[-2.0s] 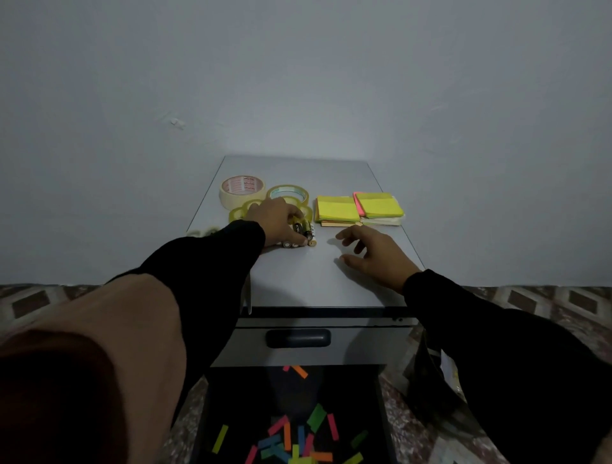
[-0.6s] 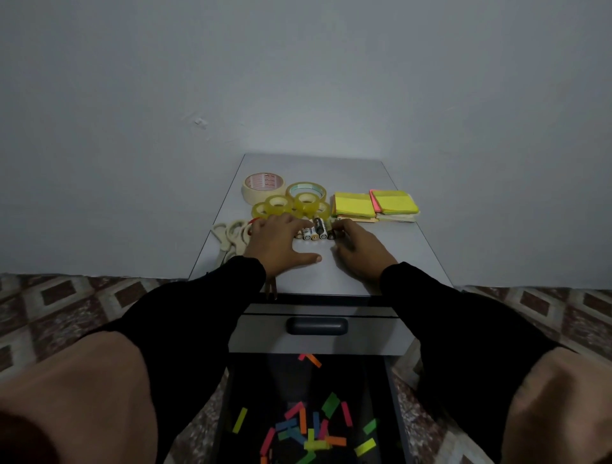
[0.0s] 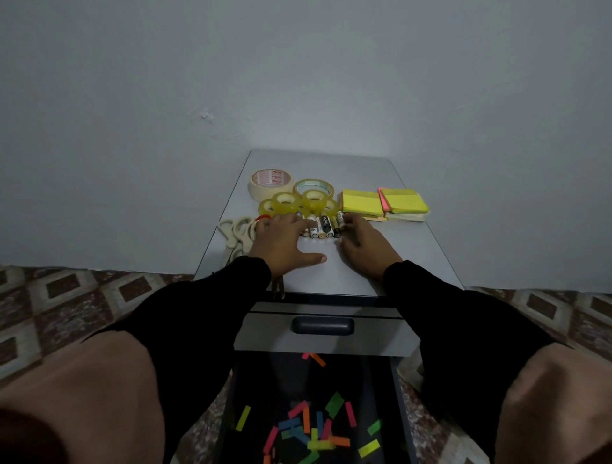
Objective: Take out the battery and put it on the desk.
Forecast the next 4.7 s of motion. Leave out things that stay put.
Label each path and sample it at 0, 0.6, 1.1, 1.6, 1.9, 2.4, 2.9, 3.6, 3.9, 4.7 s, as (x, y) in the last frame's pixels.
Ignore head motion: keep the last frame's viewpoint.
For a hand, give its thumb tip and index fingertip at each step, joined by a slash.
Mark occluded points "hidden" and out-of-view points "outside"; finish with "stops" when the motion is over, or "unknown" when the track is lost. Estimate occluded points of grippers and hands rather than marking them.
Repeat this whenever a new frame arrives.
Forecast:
bunch of blue and gold batteries: hidden outside outside outside outside outside (282, 445) (291, 439) stops
pile of colorful sticky tabs: (314, 428) (314, 428) (314, 428) (314, 428) (314, 428) (314, 428) (320, 421) (324, 423) (324, 423) (327, 415)
left hand: (326, 253)/(316, 220) (319, 287)/(309, 252) outside/(276, 404) outside/(241, 401) (228, 434)/(221, 391) (226, 432)/(224, 390) (228, 431)/(225, 391) (230, 428)/(225, 389) (230, 428)/(225, 390) (234, 424)/(227, 386)
right hand: (340, 237)/(340, 219) (353, 289)/(354, 252) outside/(355, 404) outside/(336, 440) outside outside outside/(282, 449) outside outside outside/(285, 436)

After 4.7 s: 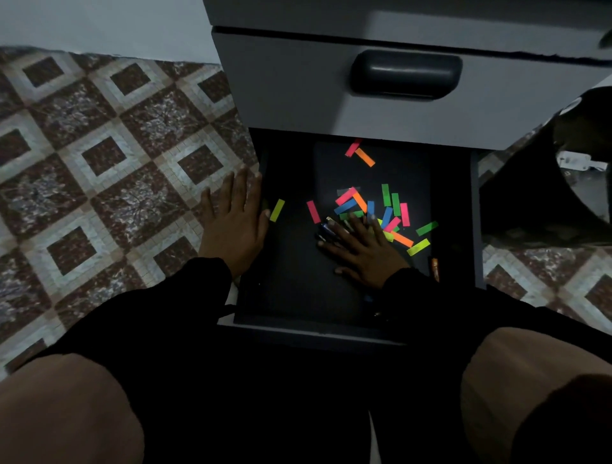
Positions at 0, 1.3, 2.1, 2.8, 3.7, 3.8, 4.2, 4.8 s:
bunch of blue and gold batteries: (328, 231) (346, 220) (344, 221) (317, 217) (323, 238) (328, 244) (334, 245) (334, 247)
bunch of blue and dark batteries: hidden (395, 309) (395, 309) (395, 309) (383, 277) (377, 281) (371, 250) (352, 256)
left hand: (268, 209)/(255, 173) (349, 236)/(344, 191) (343, 234)/(345, 201) (315, 231)/(312, 193) (321, 256)/(320, 219) (328, 262)/(328, 225) (333, 261)/(332, 222) (334, 259)/(333, 227)
right hand: (334, 262)/(323, 230) (401, 233)/(391, 221) (362, 237)/(354, 211) (373, 293)/(354, 252) (385, 269)/(385, 215) (381, 281)/(377, 223) (364, 250)/(375, 221) (356, 263)/(349, 225)

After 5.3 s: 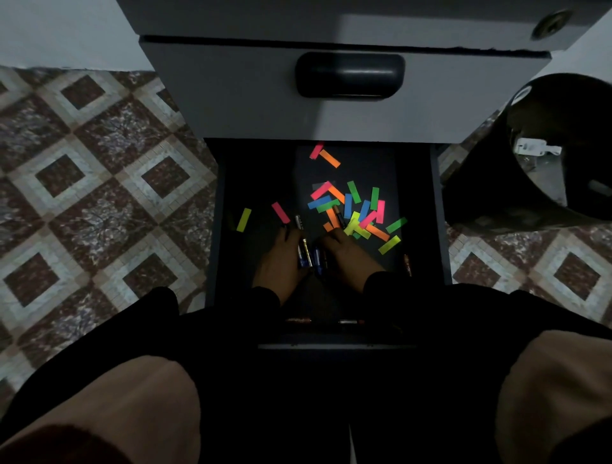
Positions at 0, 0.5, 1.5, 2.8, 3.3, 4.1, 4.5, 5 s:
bunch of blue and gold batteries: (304, 254) (302, 228) outside outside outside outside outside outside
bunch of blue and dark batteries: (318, 260) (333, 234) outside outside hidden hidden outside outside
left hand: (308, 264)/(303, 229) (309, 246)/(301, 210) outside outside outside outside outside (280, 262)/(266, 221)
right hand: (323, 267)/(313, 236) (335, 250)/(324, 209) outside outside outside outside outside (409, 254)/(403, 204)

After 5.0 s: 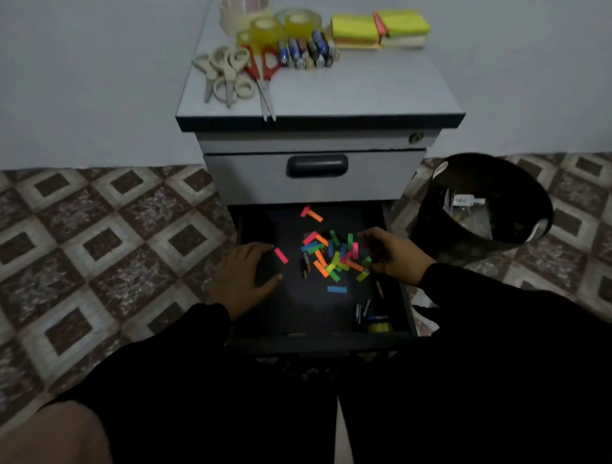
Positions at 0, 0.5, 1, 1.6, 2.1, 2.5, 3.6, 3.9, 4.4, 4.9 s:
pair of black, silver and orange batteries: (305, 265) (305, 265) (306, 263) (308, 263) (287, 256) (261, 270) (264, 274) (264, 274) (276, 257) (272, 152)
bunch of orange and black batteries: hidden hidden hidden hidden (309, 267) hidden hidden hidden (320, 255) (330, 142)
left hand: (282, 274)/(271, 253) (296, 278)/(290, 247) (306, 275)/(300, 242) (311, 266)/(307, 247) (289, 262)/(288, 241) (259, 276)/(261, 254) (263, 278)/(265, 258) (262, 281)/(263, 260) (278, 266)/(278, 239) (279, 169)/(268, 146)
right hand: (365, 265)/(359, 236) (342, 272)/(333, 254) (333, 260)/(325, 246) (328, 259)/(318, 242) (310, 272)/(303, 262) (301, 316)/(286, 310) (295, 325)/(277, 327) (303, 308)/(287, 299) (326, 269)/(315, 240) (330, 163)/(317, 121)

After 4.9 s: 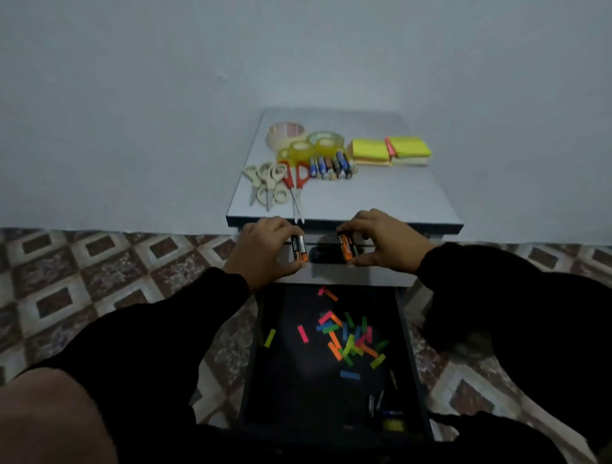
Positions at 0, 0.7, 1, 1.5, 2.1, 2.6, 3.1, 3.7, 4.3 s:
pair of black, silver and orange batteries: (299, 249) (290, 199) (292, 197) (315, 183) (332, 184) (330, 183) (326, 188) (326, 188) hidden
bunch of orange and black batteries: (347, 247) (318, 161) (315, 183) (325, 182) hidden hidden hidden (336, 194) hidden
left hand: (304, 263)/(296, 242) (296, 211)/(289, 193) (297, 208)/(289, 192) (323, 189)/(319, 167) (339, 189)/(335, 170) (336, 188)/(330, 168) (348, 200)/(342, 173) (353, 369)/(345, 329) (367, 408)/(379, 373)
right hand: (347, 261)/(337, 225) (315, 175)/(312, 152) (314, 195)/(309, 172) (329, 194)/(329, 160) (348, 195)/(348, 172) (348, 194)/(350, 170) (359, 206)/(361, 175) (396, 344)/(386, 310) (398, 355)/(388, 326)

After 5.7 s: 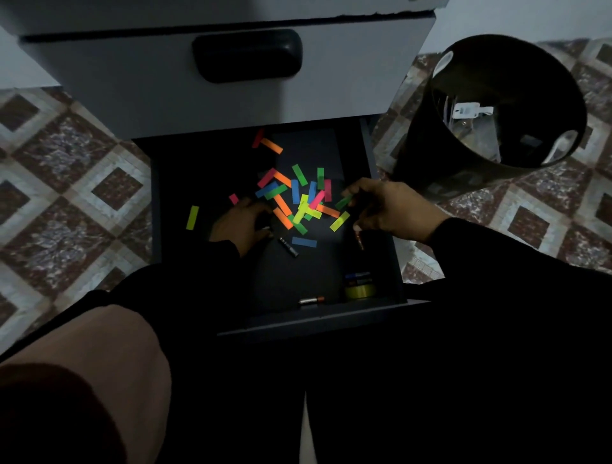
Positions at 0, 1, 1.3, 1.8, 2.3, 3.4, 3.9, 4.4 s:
black and silver battery: hidden (254, 220) (244, 233) (232, 228) (253, 240) stops
slim black and silver battery: (288, 247) (288, 247) (288, 247) (247, 266) (266, 240) stops
silver battery with orange end: (312, 300) (312, 300) (312, 300) (312, 300) (312, 300) (312, 300) (303, 277) (275, 231)
orange and black battery: (360, 239) (360, 239) (360, 239) (360, 239) (360, 239) (360, 239) (323, 230) (288, 221)
left hand: (270, 231)/(268, 206) (246, 242)/(254, 225) (237, 242)/(249, 211) (228, 234)/(228, 206) (254, 254)/(252, 222) (262, 255)/(263, 223) (261, 254)/(261, 221) (266, 256)/(259, 212)
right hand: (356, 228)/(343, 195) (335, 230)/(324, 205) (287, 256)/(280, 243) (244, 257)/(249, 248) (267, 237)/(263, 234) (309, 282)/(289, 284) (309, 269)/(287, 259) (281, 237)/(275, 218)

